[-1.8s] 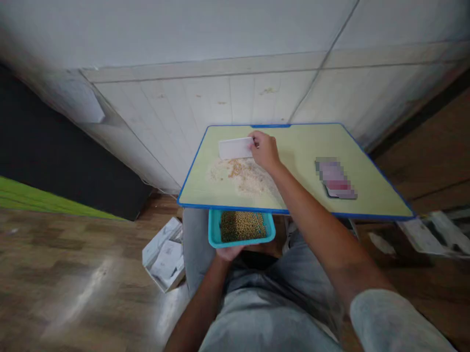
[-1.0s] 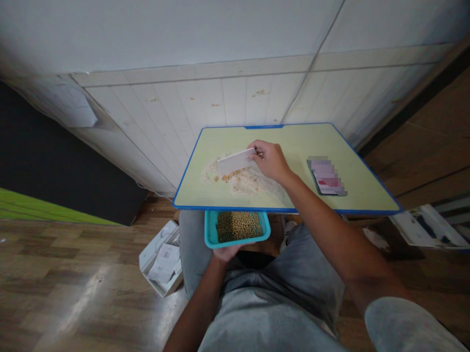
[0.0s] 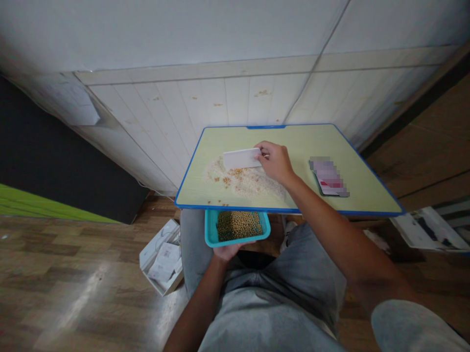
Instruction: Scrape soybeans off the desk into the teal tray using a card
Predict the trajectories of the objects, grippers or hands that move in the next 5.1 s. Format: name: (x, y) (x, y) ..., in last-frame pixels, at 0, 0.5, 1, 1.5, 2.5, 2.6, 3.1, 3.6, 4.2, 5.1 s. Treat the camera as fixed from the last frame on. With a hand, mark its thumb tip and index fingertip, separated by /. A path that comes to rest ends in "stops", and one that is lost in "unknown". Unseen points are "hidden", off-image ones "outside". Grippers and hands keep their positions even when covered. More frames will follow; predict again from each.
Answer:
white rectangular card: (242, 158) (240, 168) (233, 179) (228, 189) (219, 197) (219, 196) (219, 198) (222, 198) stops
teal plastic tray: (237, 227) (236, 227) (234, 226) (228, 225) (228, 226) (227, 226) (224, 225) (226, 225) stops
left hand: (218, 223)/(233, 212) (216, 221)/(233, 214) (214, 221)/(232, 211) (209, 221)/(225, 211) (208, 219)/(226, 208) (208, 219)/(227, 208) (209, 219)/(224, 209) (211, 219)/(227, 211) stops
right hand: (255, 156)/(251, 154) (255, 166)/(250, 164) (250, 180)/(244, 178) (242, 190)/(236, 188) (236, 196)/(228, 192) (236, 196)/(227, 192) (236, 198)/(229, 194) (239, 198)/(232, 194) stops

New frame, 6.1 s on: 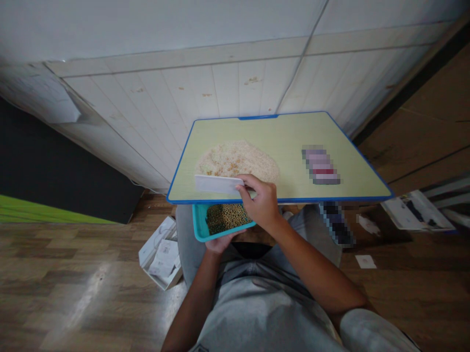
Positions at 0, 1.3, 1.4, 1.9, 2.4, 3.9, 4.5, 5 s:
right hand: (238, 185)/(229, 183) (238, 187)/(231, 185) (238, 187)/(231, 184) (238, 187)/(231, 184) (239, 187)/(232, 185) (241, 187)/(234, 184) (241, 186)/(235, 184) (245, 182)/(238, 180)

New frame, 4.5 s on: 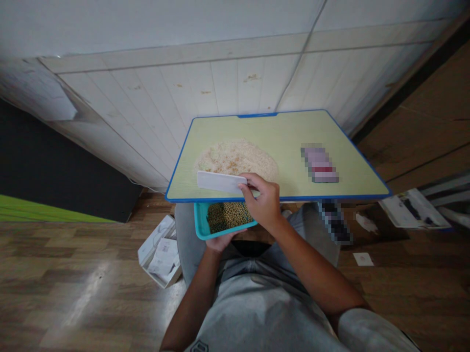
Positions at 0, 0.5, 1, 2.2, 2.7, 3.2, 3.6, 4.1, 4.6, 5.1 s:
white rectangular card: (222, 182) (226, 179) (231, 175) (243, 166) (260, 163) (257, 157) (250, 153) (248, 156) (245, 162) (242, 162)
right hand: (240, 184)/(234, 182) (244, 181)/(238, 178) (250, 178)/(244, 176) (261, 172)/(257, 167) (275, 167)/(273, 161) (272, 162)/(268, 156) (263, 156)/(258, 151) (262, 158)/(256, 153) (261, 164)/(255, 159) (257, 165)/(251, 161)

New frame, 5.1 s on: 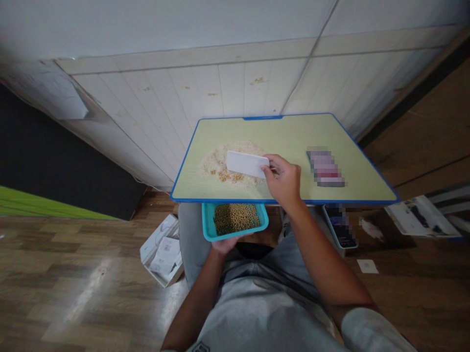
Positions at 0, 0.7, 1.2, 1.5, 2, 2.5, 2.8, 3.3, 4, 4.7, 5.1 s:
white rectangular card: (248, 164) (241, 166) (241, 166) (240, 166) (238, 172) (232, 176) (229, 178) (227, 185) (252, 170) (262, 173) (257, 176)
right hand: (263, 168)/(257, 163) (256, 167)/(249, 163) (256, 168)/(249, 164) (255, 169)/(248, 164) (253, 172)/(247, 168) (248, 175)/(241, 173) (246, 178)/(238, 176) (244, 184)/(235, 181) (268, 175)/(263, 170) (278, 176)/(272, 171) (273, 179)/(267, 175)

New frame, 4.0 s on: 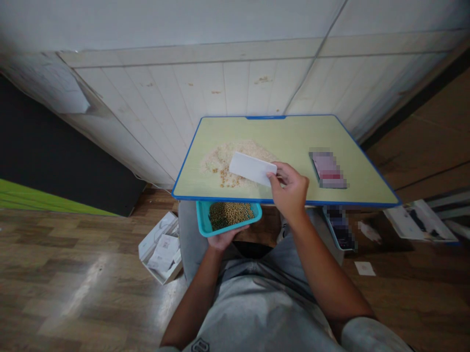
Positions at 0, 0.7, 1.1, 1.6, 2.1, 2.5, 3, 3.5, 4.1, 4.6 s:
white rectangular card: (253, 169) (263, 172) (258, 174) (249, 180) (245, 182) (240, 177) (230, 180) (224, 186) (221, 179) (215, 180)
teal plastic tray: (228, 215) (229, 215) (229, 215) (230, 215) (230, 215) (229, 214) (225, 214) (223, 214) (222, 215) (218, 215)
left hand: (211, 212)/(225, 200) (209, 212)/(225, 201) (210, 212)/(225, 201) (209, 211)/(227, 201) (211, 211)/(226, 199) (210, 211)/(226, 200) (207, 211)/(221, 199) (206, 210)/(219, 198) (206, 211)/(219, 199) (201, 212)/(215, 200)
right hand: (269, 174)/(264, 169) (279, 176)/(273, 170) (274, 179)/(268, 174) (266, 183)/(259, 180) (262, 186)/(255, 181) (257, 181)/(249, 176) (247, 182)/(238, 178) (242, 187)/(233, 184) (238, 181)/(230, 177) (231, 181)/(222, 176)

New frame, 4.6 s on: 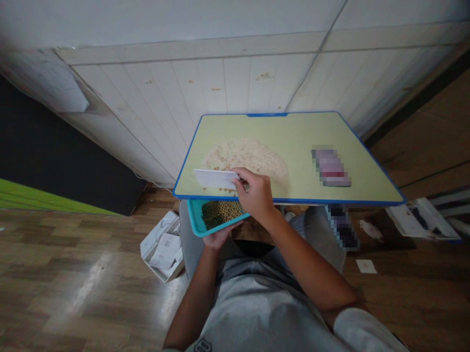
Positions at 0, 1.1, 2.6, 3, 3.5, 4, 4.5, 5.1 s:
white rectangular card: (217, 179) (234, 180) (239, 191) (244, 189) (249, 181) (243, 188) (256, 183) (264, 173)
teal plastic tray: (220, 214) (226, 215) (231, 215) stops
left hand: (203, 211)/(216, 199) (207, 208)/(224, 196) (210, 210)/(227, 198) stops
right hand: (234, 180)/(224, 175) (253, 184)/(244, 180) (259, 190)/(251, 189) (264, 190)/(256, 188) (267, 186)/(260, 182) (261, 191)/(252, 187) (273, 186)/(267, 180) (281, 177)/(278, 171)

